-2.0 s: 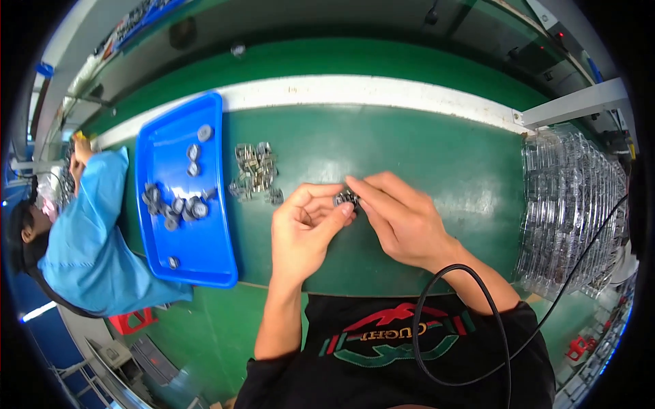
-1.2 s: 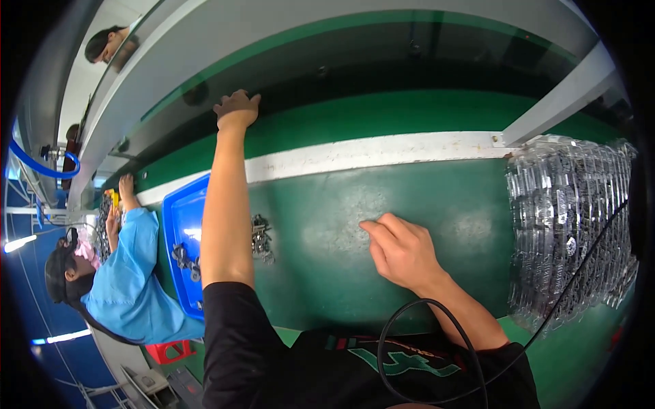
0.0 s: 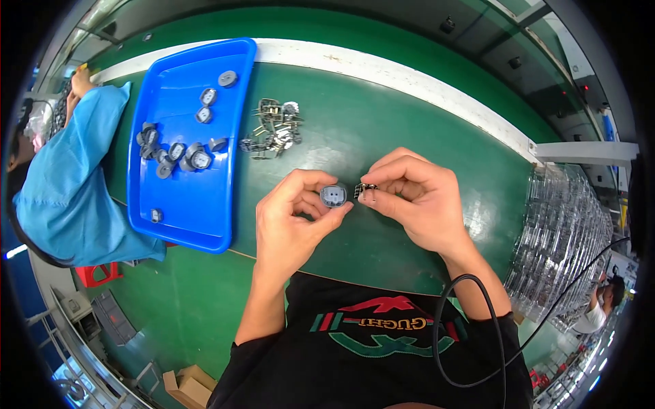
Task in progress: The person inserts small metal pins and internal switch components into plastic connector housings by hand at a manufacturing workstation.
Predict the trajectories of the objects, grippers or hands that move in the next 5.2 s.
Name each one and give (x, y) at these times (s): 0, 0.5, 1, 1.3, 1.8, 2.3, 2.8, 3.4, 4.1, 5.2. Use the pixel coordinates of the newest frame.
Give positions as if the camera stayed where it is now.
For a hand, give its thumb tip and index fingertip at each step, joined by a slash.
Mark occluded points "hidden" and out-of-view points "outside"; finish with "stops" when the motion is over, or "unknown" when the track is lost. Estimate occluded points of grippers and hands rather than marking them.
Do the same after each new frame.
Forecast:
grey round connector housing: (333, 194) (390, 204) (397, 188) (416, 88) (423, 4) (423, 4) (423, 4) (423, 4) (423, 4) hidden
grey round connector housing: (227, 79) (227, 79) (227, 79) (227, 79) (227, 79) (230, 79) (254, 167) (408, 188) (434, 181) (456, 185)
metal-pinned switch insert: (363, 191) (387, 203) (380, 188) (393, 92) hidden hidden hidden hidden hidden hidden
metal-pinned switch insert: hidden hidden hidden hidden hidden hidden (323, 127) (418, 185) (445, 186) (397, 194)
left hand: (344, 205)/(329, 180) (388, 216)/(383, 184) (384, 207)/(379, 167) (388, 89)/(385, 78) outside (233, 88)/(234, 68) (246, 177)/(250, 142) (388, 189)/(397, 170) (386, 187)/(398, 164) (383, 198)/(387, 177)
right hand: (366, 194)/(364, 175) (397, 202)/(402, 193) (391, 189)/(393, 177) (419, 185)/(415, 162) (387, 196)/(383, 183) (331, 136)/(326, 128) (332, 121)/(328, 111) (425, 189)/(432, 183) (435, 192)/(435, 172) (414, 195)/(414, 182)

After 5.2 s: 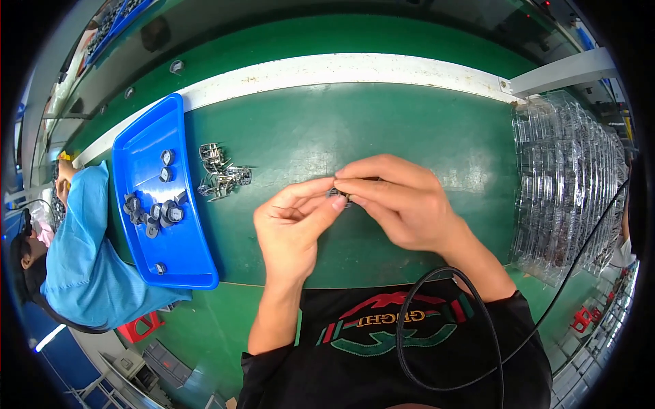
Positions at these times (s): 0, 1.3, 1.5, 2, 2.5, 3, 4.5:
grey round connector housing: (340, 196) outside stops
grey round connector housing: (176, 67) (213, 55) (330, 102) (416, 139) (381, 108) outside outside
grey round connector housing: (129, 93) (129, 93) (129, 93) (129, 93) (129, 93) (129, 93) (309, 204)
metal-pinned switch insert: hidden hidden (404, 153) (396, 152) (357, 125) hidden hidden
left hand: (334, 202)/(330, 180) (212, 63)/(204, 50) (324, 133)/(309, 94) (392, 175)/(387, 133) (347, 123)/(351, 106) outside (336, 208)/(319, 182)
right hand: (361, 191)/(351, 180) (378, 175)/(371, 167) (397, 160)/(396, 148) (400, 149)/(403, 142) (392, 150)/(386, 134) (381, 170)/(375, 156) (352, 162)/(335, 144)

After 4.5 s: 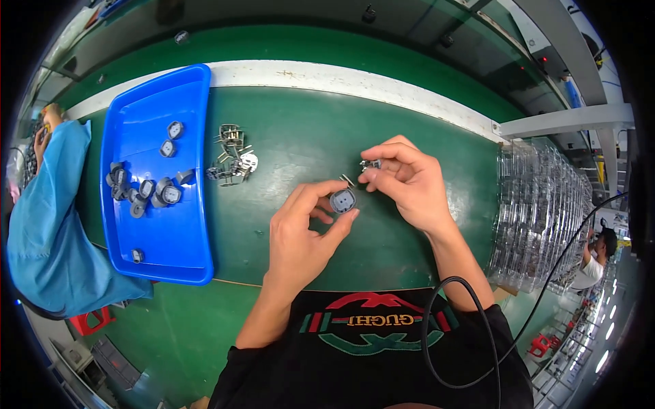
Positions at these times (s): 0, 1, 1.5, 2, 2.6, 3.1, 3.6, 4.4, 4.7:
grey round connector housing: (343, 200) (385, 199) (358, 145) (321, 7) (396, 6) (396, 6) (396, 6) hidden hidden
grey round connector housing: (182, 37) (182, 37) (182, 37) (182, 37) (311, 50) (386, 164) (372, 172) (361, 132) (361, 30)
metal-pinned switch insert: (370, 166) (375, 204) (306, 164) hidden hidden hidden hidden hidden hidden
metal-pinned switch insert: (347, 181) (347, 181) (347, 181) (350, 193) (376, 179) (405, 158) (402, 168) (374, 128) hidden
left hand: (349, 212)/(340, 185) (371, 220)/(373, 185) (294, 164)/(300, 144) (314, 5)/(305, 7) (303, 65)/(294, 46) (379, 170)/(380, 148) (380, 185)/(376, 153) (308, 136)/(302, 111) (181, 132)/(172, 112)
right hand: (372, 171)/(360, 152) (376, 204)/(382, 193) (370, 188)/(364, 167) (358, 200)/(357, 190) (376, 183)/(380, 178) (411, 151)/(397, 151) (404, 167)/(410, 160) (380, 123)/(376, 115) (371, 22)/(369, 21)

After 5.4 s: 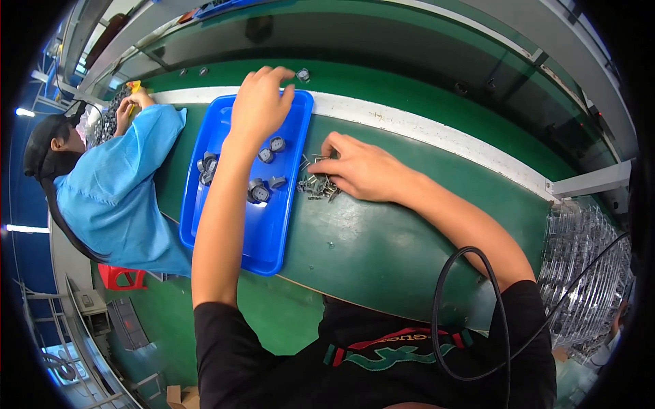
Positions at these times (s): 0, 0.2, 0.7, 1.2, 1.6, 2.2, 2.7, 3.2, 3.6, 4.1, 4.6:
grey round connector housing: (303, 75) (326, 81) (409, 114) (451, 177) (478, 186) (489, 198) (496, 196) (510, 186) (479, 107) (507, 108) (507, 108)
grey round connector housing: (277, 144) (277, 144) (277, 144) (277, 144) (277, 144) (277, 144) (277, 144) (277, 144) (277, 144) (272, 148) (413, 153)
metal-pinned switch insert: hidden (334, 169) (437, 179) (456, 204) (470, 202) (469, 201) (469, 211) (463, 201) (472, 108) hidden hidden
metal-pinned switch insert: hidden hidden hidden hidden (415, 146) (415, 146) (415, 146) (415, 146) (415, 146) (435, 165) (459, 192)
left hand: (289, 87)/(289, 74) (315, 80)/(315, 68) (403, 127)/(402, 90) (426, 188)/(432, 163) (444, 200)/(451, 176) (446, 220)/(456, 192) (451, 223)/(460, 191) (454, 215)/(453, 165) (374, 170)/(376, 144) (277, 149)/(276, 135) (417, 164)/(418, 127)
right hand: (335, 180)/(318, 169) (346, 180)/(342, 177) (448, 181)/(442, 170) (452, 209)/(450, 195) (473, 202)/(478, 190) (473, 204)/(481, 194) (469, 210)/(483, 204) (468, 201)/(473, 194) (479, 104)/(478, 98) (413, 156)/(397, 148) (451, 194)/(452, 183)

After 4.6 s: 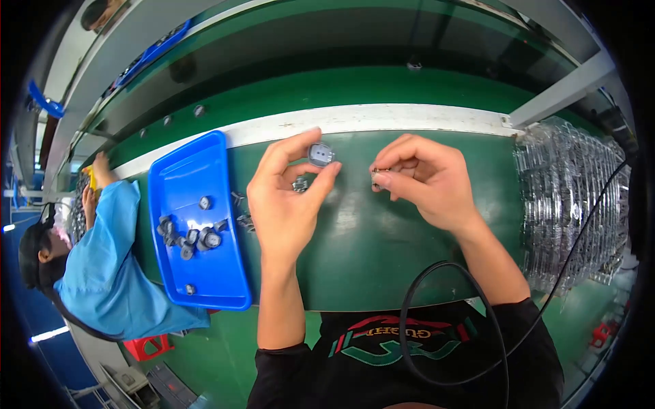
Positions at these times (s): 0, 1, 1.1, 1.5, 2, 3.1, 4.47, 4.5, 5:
grey round connector housing: (321, 154) (388, 192) (388, 193) (387, 193) (393, 181) (392, 192) (381, 31) stops
grey round connector housing: (200, 110) (200, 110) (200, 110) (200, 110) (200, 110) (200, 110) (330, 102) (331, 104) (361, 163)
metal-pinned switch insert: (380, 179) (390, 191) (390, 190) (390, 192) (399, 178) (392, 190) hidden hidden hidden
left hand: (331, 163)/(315, 127) (391, 206)/(383, 163) (388, 209)/(381, 164) (388, 207)/(380, 172) (391, 200)/(373, 159) (383, 205)/(368, 171) (334, 104)/(331, 93) (337, 110)/(333, 99) (370, 107)/(358, 91)
right hand: (378, 181)/(375, 169) (399, 189)/(397, 183) (399, 190)/(397, 183) (400, 192)/(399, 187) (403, 177)/(404, 167) (399, 191)/(399, 181) (403, 179)/(407, 174) (402, 180)/(407, 174) (389, 30)/(392, 40)

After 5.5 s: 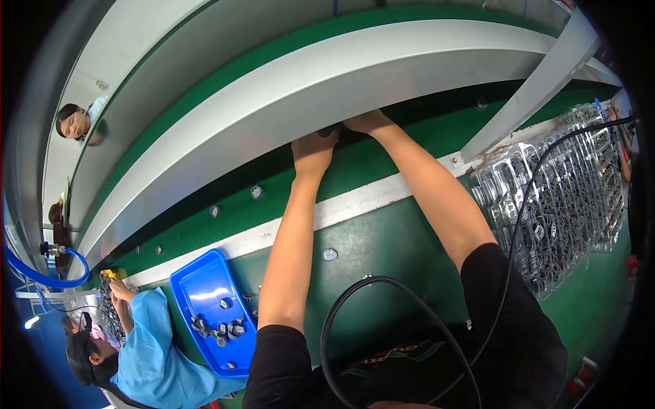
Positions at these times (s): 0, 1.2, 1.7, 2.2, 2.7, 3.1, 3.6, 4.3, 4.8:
grey round connector housing: hidden (335, 148) (356, 114) (356, 114) hidden hidden hidden hidden hidden
grey round connector housing: (330, 255) (330, 255) (330, 255) (341, 250) (362, 263) (373, 274) (316, 225) (324, 130) (339, 130)
grey round connector housing: (257, 192) (257, 192) (257, 192) (257, 192) (257, 192) (257, 192) (257, 192) (257, 192) (368, 179)
metal-pinned switch insert: (368, 278) (360, 281) (361, 274) (362, 267) (373, 264) (373, 272) (314, 218) hidden hidden
metal-pinned switch insert: hidden hidden hidden hidden hidden hidden hidden (336, 299) (412, 227)
left hand: (333, 129)/(323, 119) (322, 143)/(318, 137) (309, 118)/(297, 120) (345, 260)/(337, 242) (355, 263)/(360, 246) (365, 284)/(359, 261) (308, 225)/(304, 212) (327, 122)/(319, 112) (371, 186)/(368, 171)
right hand: (330, 111)/(329, 98) (367, 287)/(371, 279) (368, 279)/(375, 279) (366, 267)/(368, 261) (377, 260)/(374, 252) (379, 268)/(379, 263) (360, 269)/(350, 256) (344, 299)/(343, 294) (414, 230)/(407, 212)

